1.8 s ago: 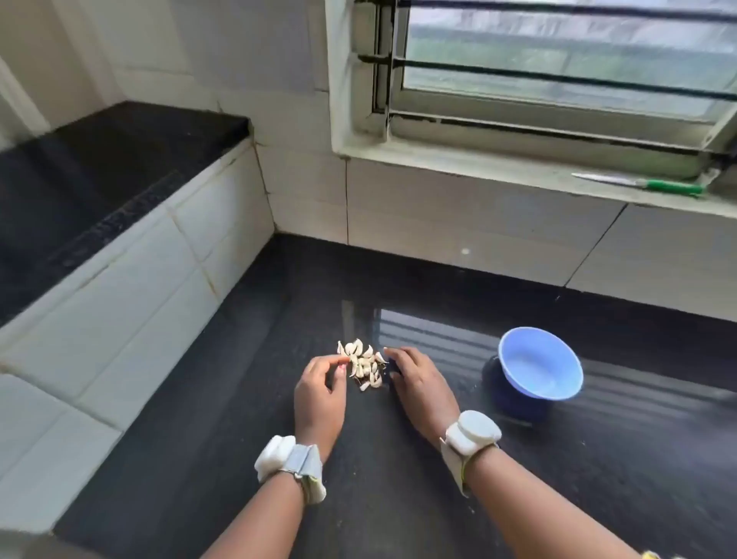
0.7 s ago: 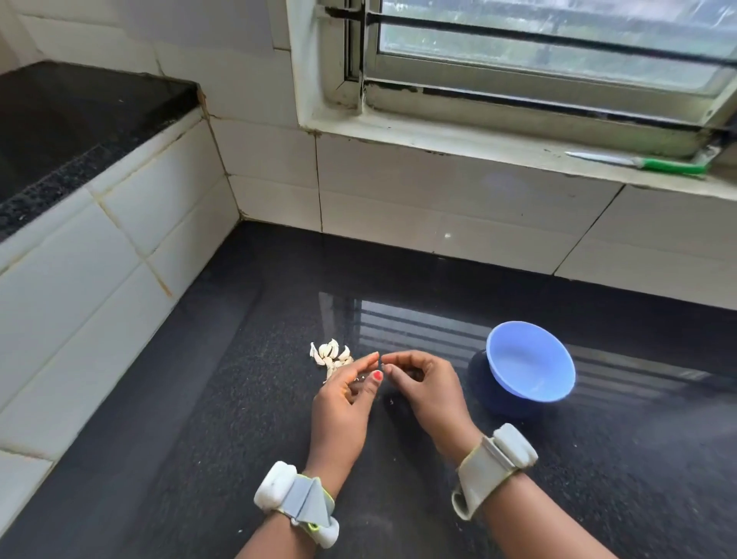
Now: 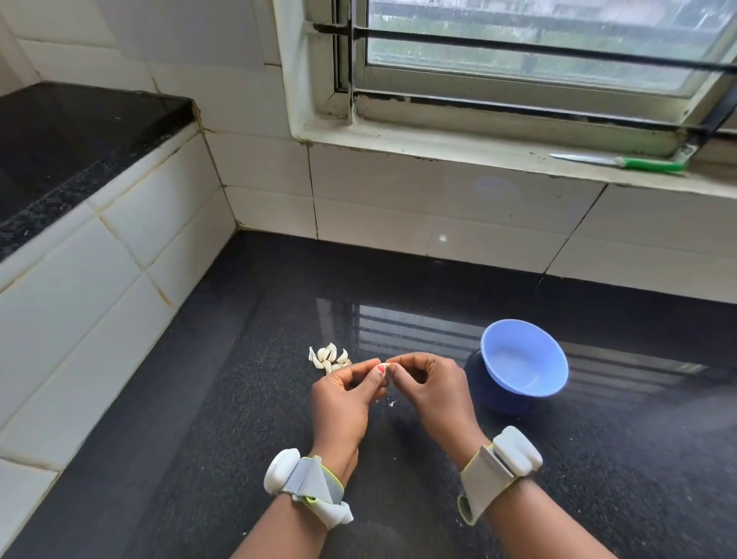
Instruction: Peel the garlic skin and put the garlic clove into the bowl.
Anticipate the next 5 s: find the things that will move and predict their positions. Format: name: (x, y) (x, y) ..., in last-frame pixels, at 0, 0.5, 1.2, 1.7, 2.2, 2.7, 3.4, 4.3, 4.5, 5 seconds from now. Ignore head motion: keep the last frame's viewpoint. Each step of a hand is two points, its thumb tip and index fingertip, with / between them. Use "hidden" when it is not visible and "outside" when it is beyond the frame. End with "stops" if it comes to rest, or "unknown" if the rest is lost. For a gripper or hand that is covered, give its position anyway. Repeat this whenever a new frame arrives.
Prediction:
garlic clove: (385, 368) (390, 358) (399, 360) (400, 369) (389, 364) (394, 363) (408, 365) (407, 367) (407, 364) (396, 356)
left hand: (381, 371)/(380, 362) (387, 361)/(390, 358) (389, 366)/(396, 353) (395, 372)/(396, 361) (387, 364)/(386, 352) (391, 367)/(393, 355) (408, 368)/(406, 362) (398, 371)/(405, 362) (398, 364)/(407, 355) (393, 358)/(396, 354)
right hand: (389, 367)/(385, 364) (391, 359)/(393, 358) (404, 364)/(397, 375) (403, 368)/(395, 374) (420, 367)/(415, 377) (417, 383)/(408, 375) (407, 367)/(401, 369) (410, 366)/(404, 371) (403, 363)/(398, 375) (409, 374)/(414, 383)

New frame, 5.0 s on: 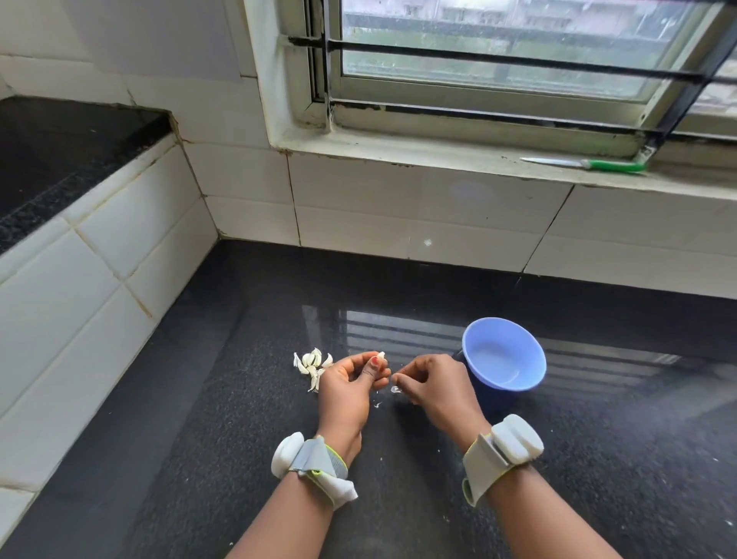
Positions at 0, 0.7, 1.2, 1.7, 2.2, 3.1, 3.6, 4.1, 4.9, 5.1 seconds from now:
garlic clove: (380, 357) (391, 360) (393, 356) (391, 359) (392, 359) (395, 358) (406, 352) (412, 357) (401, 358) (400, 358)
left hand: (377, 360)/(380, 355) (387, 357)/(393, 362) (392, 360)/(393, 362) (387, 368)/(394, 370) (386, 363)/(393, 364) (390, 361)/(396, 365) (385, 365)/(393, 370) (395, 366)/(396, 375) (399, 361)/(402, 362) (398, 361)/(401, 361)
right hand: (393, 375)/(399, 383) (394, 367)/(392, 357) (397, 365)/(396, 355) (394, 370)/(395, 359) (392, 368)/(393, 356) (396, 364)/(394, 352) (413, 352)/(403, 348) (413, 358)/(406, 347) (406, 365)/(402, 350) (406, 366)/(402, 350)

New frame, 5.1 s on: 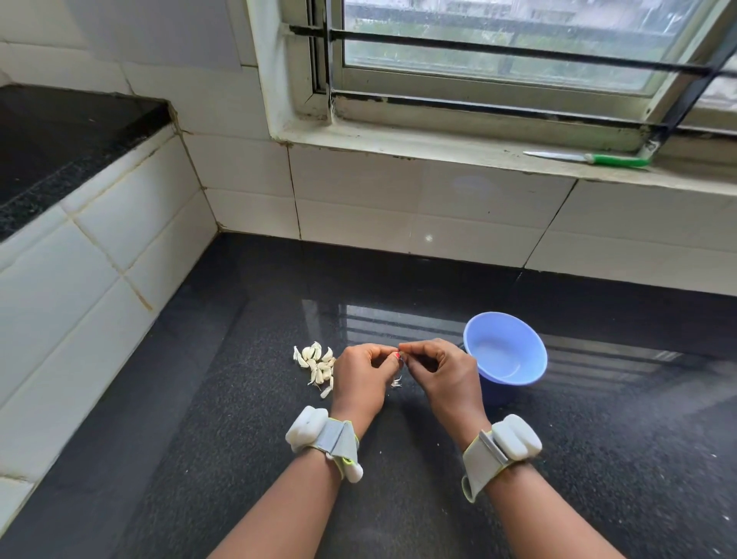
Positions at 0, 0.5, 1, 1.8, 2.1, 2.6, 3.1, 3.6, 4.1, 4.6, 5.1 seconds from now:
garlic clove: (401, 353) (398, 354) (398, 356) (408, 353) (412, 351) (406, 351) (401, 354) (400, 353) (389, 349) (384, 350) (391, 349)
left hand: (398, 356)/(402, 356) (397, 358)/(402, 360) (391, 357)/(398, 360) (389, 353)/(389, 365) (395, 355)/(393, 357) (404, 355)/(406, 347) (400, 358)/(398, 349) (399, 357)/(397, 348) (386, 354)/(388, 335) (382, 348)/(388, 348) (384, 343)/(396, 349)

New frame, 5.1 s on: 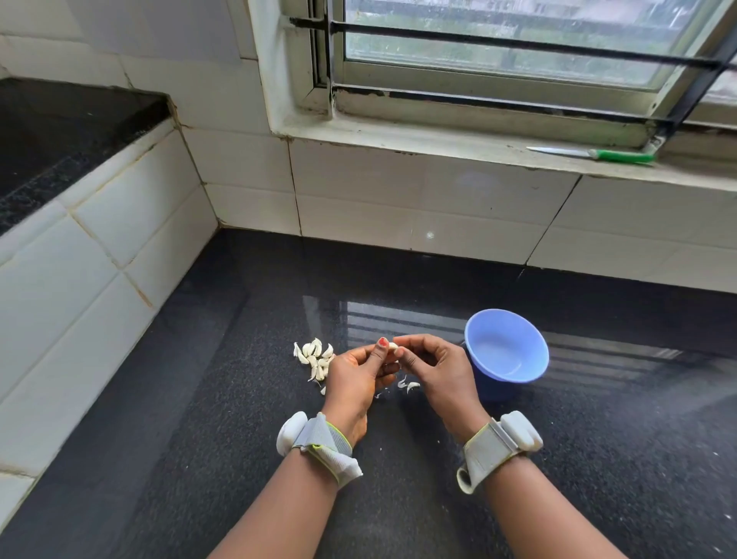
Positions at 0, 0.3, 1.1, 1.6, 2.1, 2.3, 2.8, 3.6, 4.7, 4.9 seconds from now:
left hand: (385, 340)/(397, 346) (393, 346)/(402, 342) (394, 347)/(401, 344) (394, 344)/(401, 342) (394, 346)/(398, 342) (393, 344)/(398, 343) (392, 343)/(401, 346) (396, 338)/(410, 354) (395, 349)/(402, 348) (395, 348)/(404, 345)

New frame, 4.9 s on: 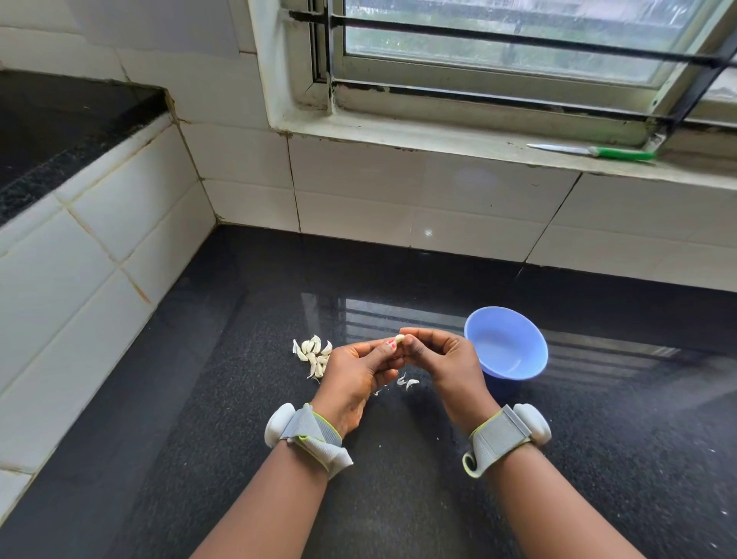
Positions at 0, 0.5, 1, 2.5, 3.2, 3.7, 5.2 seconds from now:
right hand: (406, 342)/(401, 331) (406, 342)/(399, 331) (403, 343)/(399, 332) (395, 352)/(393, 344) (398, 346)/(393, 350) (399, 352)/(396, 353) (411, 358)/(405, 351)

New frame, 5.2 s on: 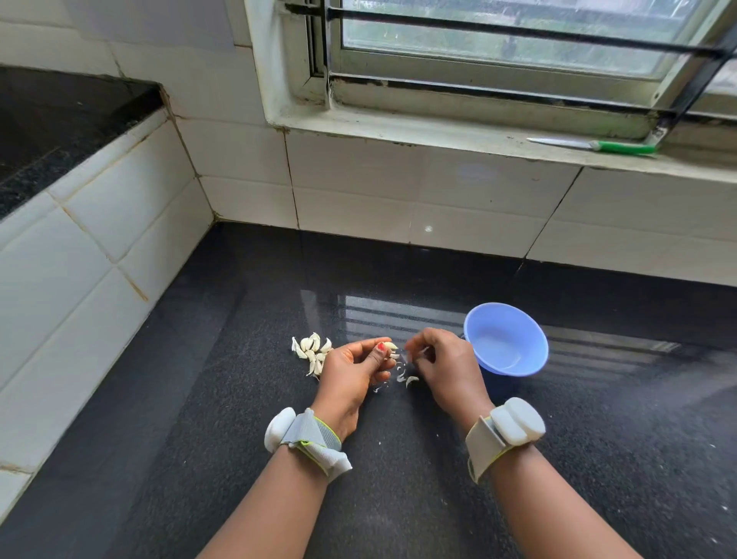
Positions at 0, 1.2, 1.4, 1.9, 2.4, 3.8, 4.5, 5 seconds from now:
garlic clove: (389, 346) (398, 343) (402, 340) (406, 342) (406, 344) (404, 344) (399, 344) (408, 343)
left hand: (384, 345)/(391, 342) (396, 346)/(402, 339) (395, 346)/(402, 337) (399, 341)/(402, 336) (392, 336)/(394, 339) (397, 344)/(398, 342) (390, 337)/(392, 337) (393, 332)/(395, 333)
right hand: (411, 354)/(405, 348) (401, 344)/(398, 334) (405, 341)/(401, 333) (408, 343)/(405, 337) (409, 344)/(405, 340) (409, 344)/(404, 343) (410, 348)/(401, 343) (410, 346)/(397, 338)

